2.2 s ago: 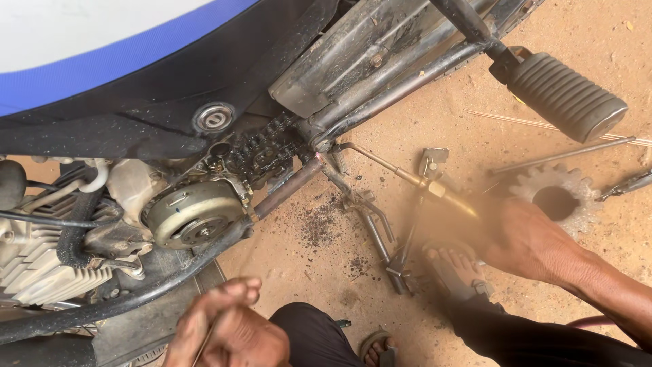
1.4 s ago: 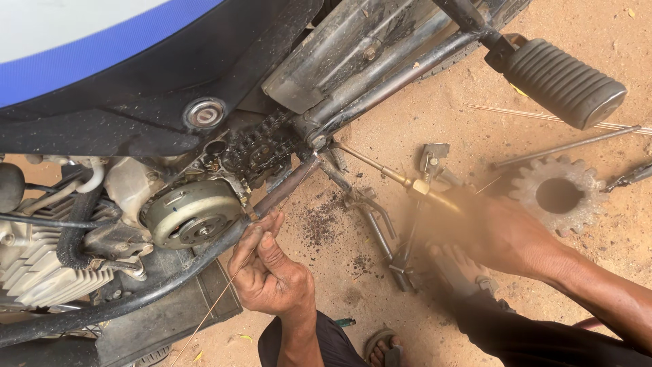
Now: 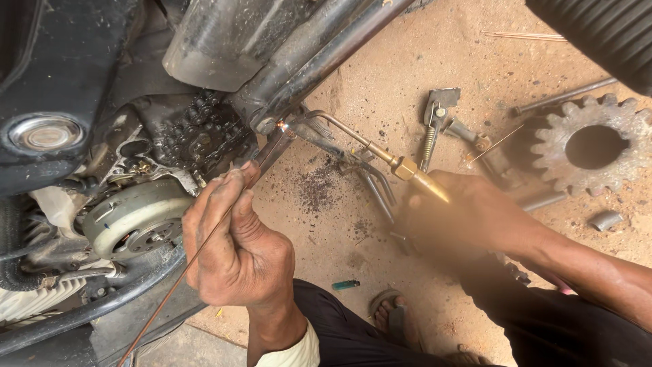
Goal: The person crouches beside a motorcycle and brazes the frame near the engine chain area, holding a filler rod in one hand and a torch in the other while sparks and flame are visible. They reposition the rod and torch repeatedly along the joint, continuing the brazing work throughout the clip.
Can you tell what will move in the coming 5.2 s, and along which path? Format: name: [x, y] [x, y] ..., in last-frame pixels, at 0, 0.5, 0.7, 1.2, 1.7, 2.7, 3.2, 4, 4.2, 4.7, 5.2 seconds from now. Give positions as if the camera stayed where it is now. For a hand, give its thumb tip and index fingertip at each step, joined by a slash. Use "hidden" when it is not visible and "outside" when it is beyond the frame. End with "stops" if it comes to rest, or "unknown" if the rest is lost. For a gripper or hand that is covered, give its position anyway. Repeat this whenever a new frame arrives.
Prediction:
brass gas torch: [404, 168] [402, 170] [402, 171] [403, 172] [403, 172] [409, 169] [419, 166] stops
thin copper filler rod: [203, 246] [207, 238] [218, 240] [214, 241] [219, 241] [217, 241] [233, 256] [250, 239] [251, 237] [241, 239] [237, 237]
left hand: [232, 186]/[228, 175] [239, 177]/[236, 167] [243, 178]/[244, 166] [247, 173]/[244, 164] [246, 177]/[247, 168] [248, 177]/[244, 165] [257, 175]/[250, 163] [266, 177]/[252, 158] [272, 177]/[258, 155] [270, 166]/[254, 150] [269, 166]/[257, 151]
right hand: [406, 198]/[408, 220] [407, 231]/[410, 222] [405, 233]/[404, 220] [404, 225]/[404, 213] [406, 218]/[403, 213] [429, 205]/[410, 187] [433, 209]/[427, 177] [424, 196]/[421, 177] [423, 193]/[423, 176] [418, 193]/[420, 180] [415, 193]/[415, 176]

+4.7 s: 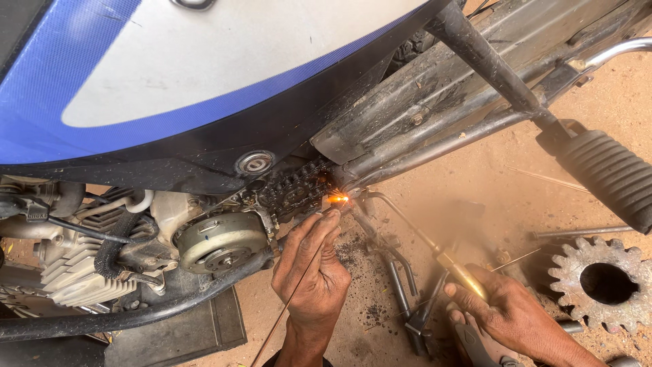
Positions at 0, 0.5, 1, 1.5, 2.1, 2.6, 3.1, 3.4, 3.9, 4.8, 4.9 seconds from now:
brass gas torch: [444, 259] [443, 259] [442, 257] [440, 257] [442, 258] [442, 257] [444, 256] [443, 257] [490, 248] [477, 226] [471, 228]
thin copper filler rod: [298, 284] [293, 283] [279, 280] [278, 276] [270, 275] [257, 276] [248, 278] [245, 278] [273, 307] [257, 322] [254, 321]
left hand: [335, 230]/[331, 214] [332, 230]/[330, 215] [328, 228]/[326, 215] [327, 227]/[325, 213] [323, 226]/[323, 214] [320, 224]/[318, 214] [316, 226]/[316, 217] [315, 225]/[313, 216] [315, 242]/[306, 233] [305, 260]/[295, 253] [301, 262]/[290, 259]
right hand: [443, 287]/[442, 277] [441, 286]/[439, 272] [443, 287]/[437, 278] [443, 287]/[442, 279] [442, 286]/[441, 276] [442, 286]/[440, 279] [443, 285]/[442, 278] [446, 286]/[444, 283] [510, 285]/[504, 262] [522, 286]/[511, 246] [522, 281]/[498, 236]

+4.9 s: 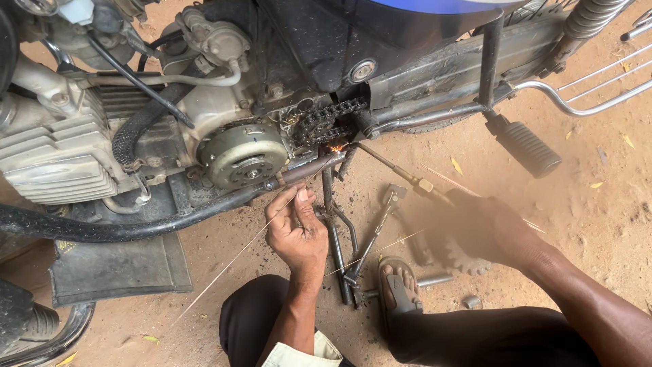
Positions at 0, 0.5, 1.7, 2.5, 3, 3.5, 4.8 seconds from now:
thin copper filler rod: [250, 244] [242, 246] [248, 242] [256, 240] [259, 236] [258, 237] [268, 230]
right hand: [454, 221]/[441, 194] [464, 230]/[458, 214] [467, 227]/[459, 224] [459, 224]/[447, 210] [459, 222]/[447, 211] [462, 223]/[452, 216] [453, 223]/[439, 211]

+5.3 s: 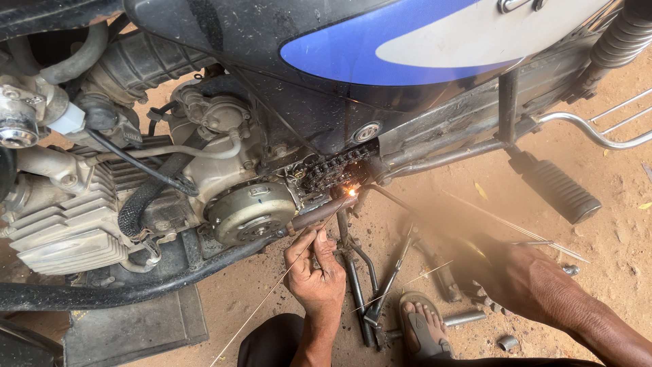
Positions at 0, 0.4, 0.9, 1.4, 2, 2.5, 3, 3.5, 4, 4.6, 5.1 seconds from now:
thin copper filler rod: [278, 282] [279, 281] [275, 280] [266, 280] [259, 285] [256, 288] [258, 287] [261, 287] stops
left hand: [323, 235]/[314, 232] [323, 235]/[314, 231] [317, 237]/[302, 234] [312, 240]/[298, 239] [310, 240]/[298, 239] [311, 240]/[298, 237] [312, 240]/[298, 238] [312, 239]/[298, 238] stops
right hand: [480, 263]/[461, 255] [479, 261]/[462, 251] [478, 262]/[462, 253] [475, 269]/[467, 257] [477, 269]/[470, 268] [474, 271]/[462, 243] [477, 271]/[465, 254] [485, 270]/[465, 249] [483, 266]/[462, 244] [481, 266]/[465, 245] [479, 268]/[469, 252]

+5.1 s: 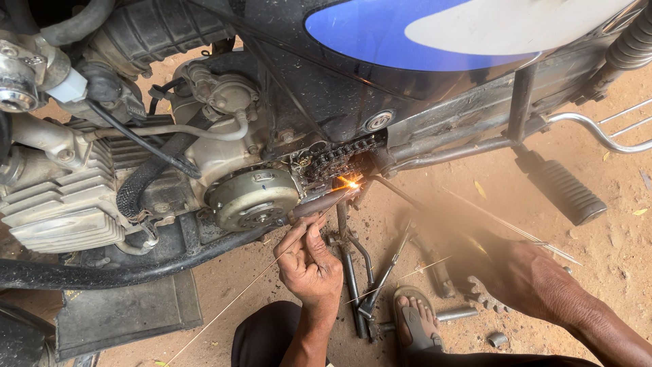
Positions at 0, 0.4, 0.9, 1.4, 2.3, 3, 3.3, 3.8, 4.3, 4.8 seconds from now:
right hand: [476, 266]/[467, 249] [481, 266]/[462, 245] [477, 263]/[458, 238] [473, 261]/[452, 235] [476, 262]/[460, 237] [471, 261]/[451, 230] [474, 259]/[455, 241] [476, 263]/[461, 238] [481, 263]/[460, 238] [473, 259]/[453, 240]

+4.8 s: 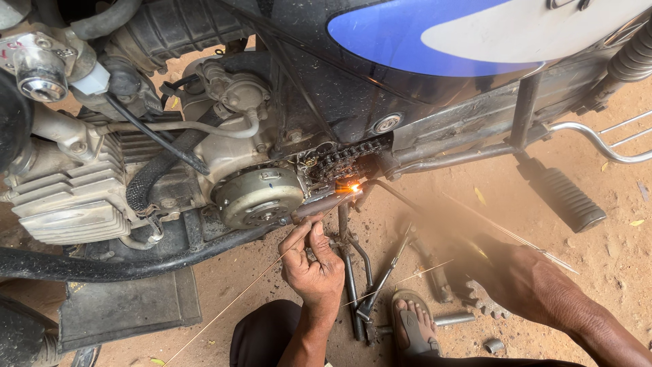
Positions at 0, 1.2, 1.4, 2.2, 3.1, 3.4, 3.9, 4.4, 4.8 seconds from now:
right hand: [473, 264]/[453, 245] [475, 267]/[457, 243] [479, 268]/[458, 245] [485, 274]/[460, 247] [481, 269]/[454, 240] [482, 267]/[456, 246] [482, 265]/[457, 247] [480, 269]/[456, 240] [476, 269]/[450, 235]

